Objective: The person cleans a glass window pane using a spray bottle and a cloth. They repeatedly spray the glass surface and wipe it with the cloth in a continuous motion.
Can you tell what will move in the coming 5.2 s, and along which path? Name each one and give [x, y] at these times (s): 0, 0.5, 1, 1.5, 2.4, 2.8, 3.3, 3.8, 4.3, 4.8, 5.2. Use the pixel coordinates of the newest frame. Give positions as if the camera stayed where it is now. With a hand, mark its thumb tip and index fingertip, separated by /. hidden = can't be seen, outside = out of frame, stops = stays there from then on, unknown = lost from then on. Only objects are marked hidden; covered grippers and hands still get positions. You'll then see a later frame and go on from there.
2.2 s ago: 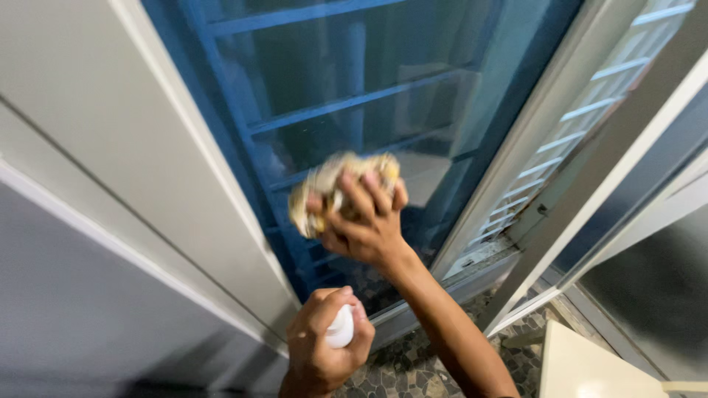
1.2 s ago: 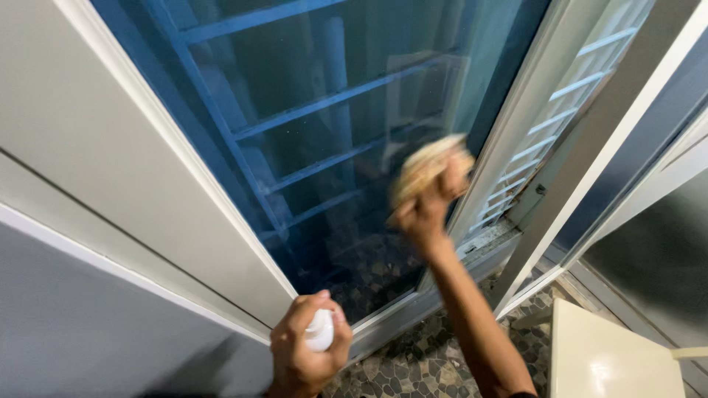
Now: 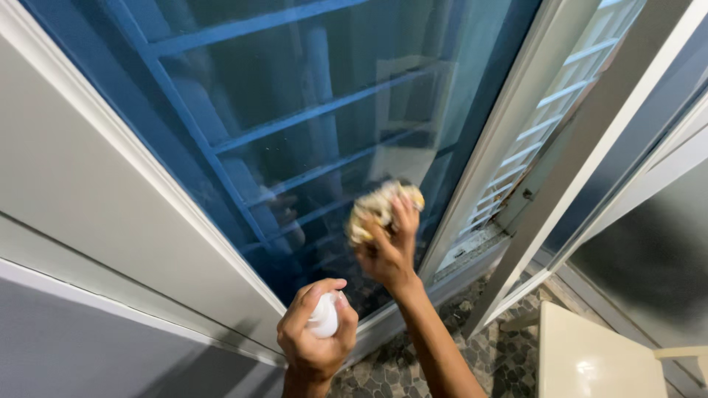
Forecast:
white spray bottle: [323, 316] [351, 282] [437, 219] [466, 203] [479, 216] [433, 263] [404, 266] [381, 282] [367, 278] [381, 278] [382, 271]
cream and yellow cloth: [384, 210] [399, 226] [423, 218] [445, 211] [442, 219] [452, 157] [433, 173] [434, 171] [476, 93] [436, 116] [467, 101]
left hand: [340, 295]/[327, 278] [370, 265]/[350, 243] [446, 202]/[448, 180] [473, 193]/[473, 167] [487, 214]/[489, 185] [444, 255]/[433, 228] [420, 261]/[402, 237] [399, 276]/[377, 251] [388, 273]/[365, 245] [403, 274]/[377, 252] [403, 268]/[379, 242]
right hand: [367, 229]/[373, 208] [377, 243]/[394, 216] [404, 231]/[399, 225] [416, 234]/[415, 218] [413, 243]/[424, 225] [420, 185]/[439, 154] [399, 196]/[408, 170] [420, 141]/[456, 102] [434, 134]/[456, 92] [402, 159]/[417, 121] [428, 143]/[452, 104]

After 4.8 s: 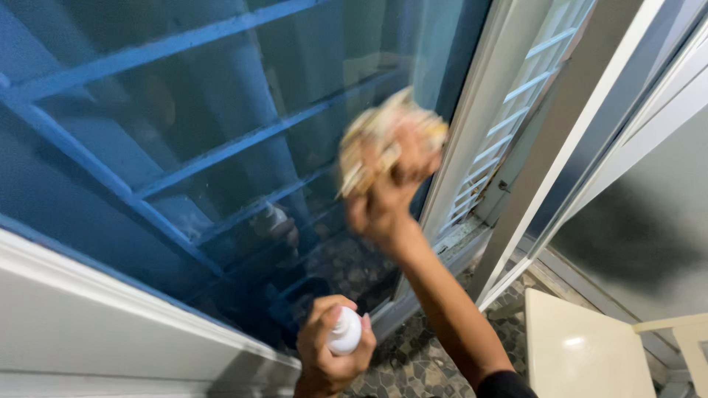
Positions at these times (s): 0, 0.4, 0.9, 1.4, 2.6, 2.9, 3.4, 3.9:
white spray bottle: [344, 331] [345, 321] [329, 303] [309, 324] [281, 356] [285, 351] [274, 366] [278, 360]
cream and yellow cloth: [389, 142] [422, 120] [381, 198] [372, 222] [332, 241] [368, 189] [326, 203] [287, 250]
left hand: [370, 317]/[334, 306] [371, 309]/[337, 292] [352, 291]/[319, 267] [336, 308]/[298, 290] [314, 339]/[271, 331] [320, 338]/[281, 327] [314, 352]/[262, 347] [314, 343]/[268, 331]
right hand: [357, 190]/[368, 149] [386, 168]/[406, 125] [351, 227]/[356, 197] [337, 236]/[345, 210] [312, 269]/[304, 252] [341, 218]/[352, 185] [298, 237]/[290, 207] [271, 282]/[243, 281]

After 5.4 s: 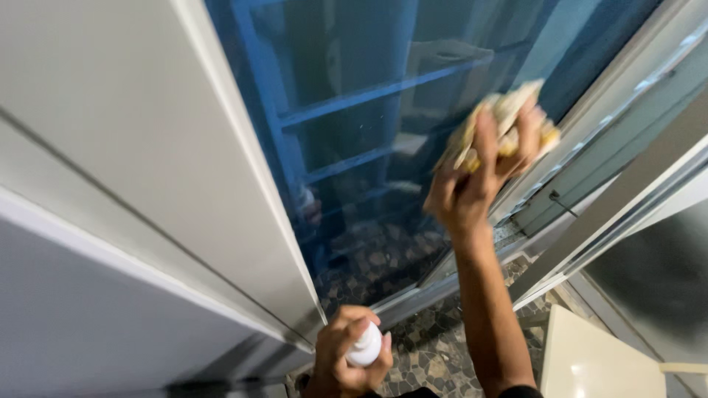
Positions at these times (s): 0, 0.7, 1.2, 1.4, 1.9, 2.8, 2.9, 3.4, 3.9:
white spray bottle: [364, 344] [355, 371] [331, 383] [356, 370] [374, 350] [377, 303] [381, 292] [398, 286] [414, 290]
cream and yellow cloth: [500, 135] [395, 206] [490, 161] [429, 165] [460, 187] [490, 132] [510, 133] [578, 105] [615, 66]
left hand: [389, 338]/[368, 320] [384, 354]/[356, 341] [365, 355]/[321, 348] [377, 352]/[339, 336] [397, 337]/[371, 318] [402, 299]/[374, 271] [405, 290]/[382, 265] [418, 283]/[392, 258] [433, 282]/[406, 260]
right hand: [450, 149]/[477, 109] [353, 208]/[349, 185] [424, 182]/[446, 142] [380, 209]/[388, 175] [431, 197]/[455, 154] [506, 110]/[537, 80] [524, 104]/[562, 68] [519, 111]/[597, 61] [565, 90]/[602, 39]

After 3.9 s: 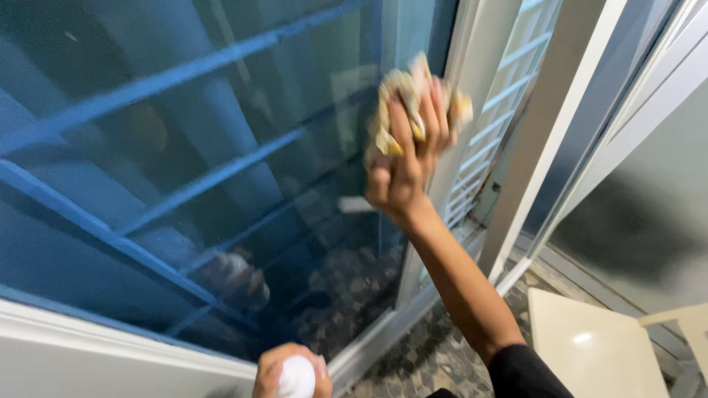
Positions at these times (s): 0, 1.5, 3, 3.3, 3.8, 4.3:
white spray bottle: [295, 378] [294, 394] [273, 364] [291, 346] [314, 327] [274, 355]
cream and yellow cloth: [416, 116] [381, 188] [368, 250] [375, 216] [377, 251] [386, 209]
left hand: [324, 356]/[277, 351] [320, 369]/[278, 374] [307, 350]/[260, 331] [319, 329]/[288, 315] [339, 314]/[317, 293] [297, 337]/[256, 326]
right hand: [380, 147]/[396, 94] [354, 227]/[358, 190] [358, 257]/[367, 236] [355, 242]/[373, 209] [357, 272]/[372, 244] [344, 247]/[371, 220]

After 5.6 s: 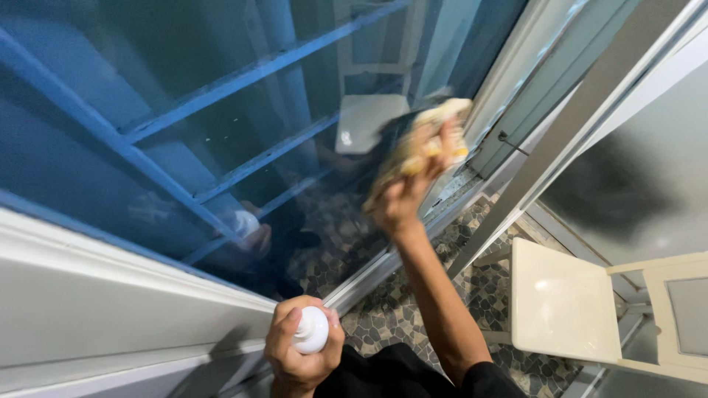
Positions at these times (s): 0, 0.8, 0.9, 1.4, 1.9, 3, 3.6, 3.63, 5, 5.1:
white spray bottle: [310, 331] [317, 334] [324, 338] [315, 344] [320, 348] [324, 348] [325, 347] [322, 346] [302, 323] [308, 316]
cream and yellow cloth: [424, 148] [430, 154] [420, 147] [372, 201] [389, 193] [404, 140] [367, 226] [376, 217] [412, 184] [406, 171]
left hand: [335, 313]/[294, 311] [342, 317]/[306, 316] [348, 319]/[312, 321] [341, 322]/[304, 322] [347, 327]/[312, 327] [355, 332]/[320, 328] [355, 328]/[316, 326] [354, 328]/[315, 325] [326, 302]/[290, 297] [331, 297]/[300, 288]
right hand: [386, 183]/[402, 152] [408, 178]/[427, 138] [394, 172]/[421, 132] [341, 231]/[342, 207] [374, 186]/[373, 153] [364, 183]/[370, 143] [341, 246]/[341, 223] [354, 235]/[357, 208] [386, 198]/[415, 164] [371, 203]/[384, 169]

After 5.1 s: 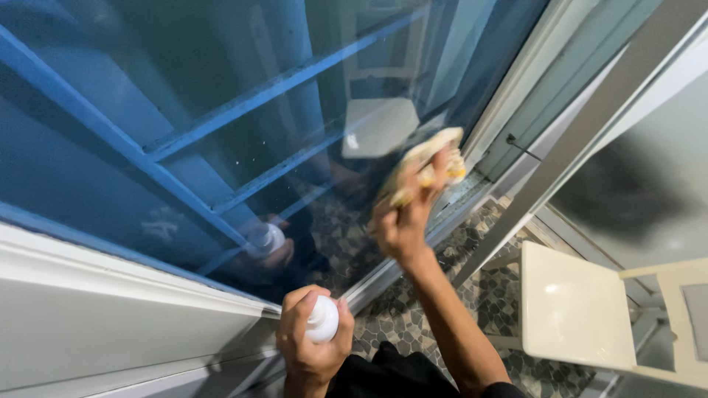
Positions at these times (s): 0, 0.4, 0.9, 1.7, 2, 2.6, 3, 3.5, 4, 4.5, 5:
white spray bottle: [321, 320] [353, 309] [354, 310] [369, 331] [334, 330] [326, 337] [320, 341] [309, 365] [298, 362] [303, 355] [284, 363]
cream and yellow cloth: [423, 169] [438, 148] [393, 176] [419, 160] [450, 142] [386, 216] [371, 205] [387, 206] [428, 114] [348, 174] [323, 241]
left hand: [344, 300]/[314, 290] [374, 291]/[347, 283] [369, 284]/[340, 286] [389, 310]/[361, 306] [353, 305]/[324, 307] [350, 306]/[309, 322] [347, 313]/[307, 325] [339, 334]/[296, 352] [328, 333]/[283, 349] [337, 331]/[295, 338] [313, 336]/[267, 336]
right hand: [385, 202]/[400, 167] [393, 188]/[415, 153] [370, 217]/[366, 191] [385, 205]/[386, 177] [413, 185]/[430, 144] [353, 241]/[356, 212] [329, 253]/[323, 226] [328, 224]/[325, 205] [384, 159]/[403, 118] [299, 231]/[301, 206] [288, 278]/[282, 258]

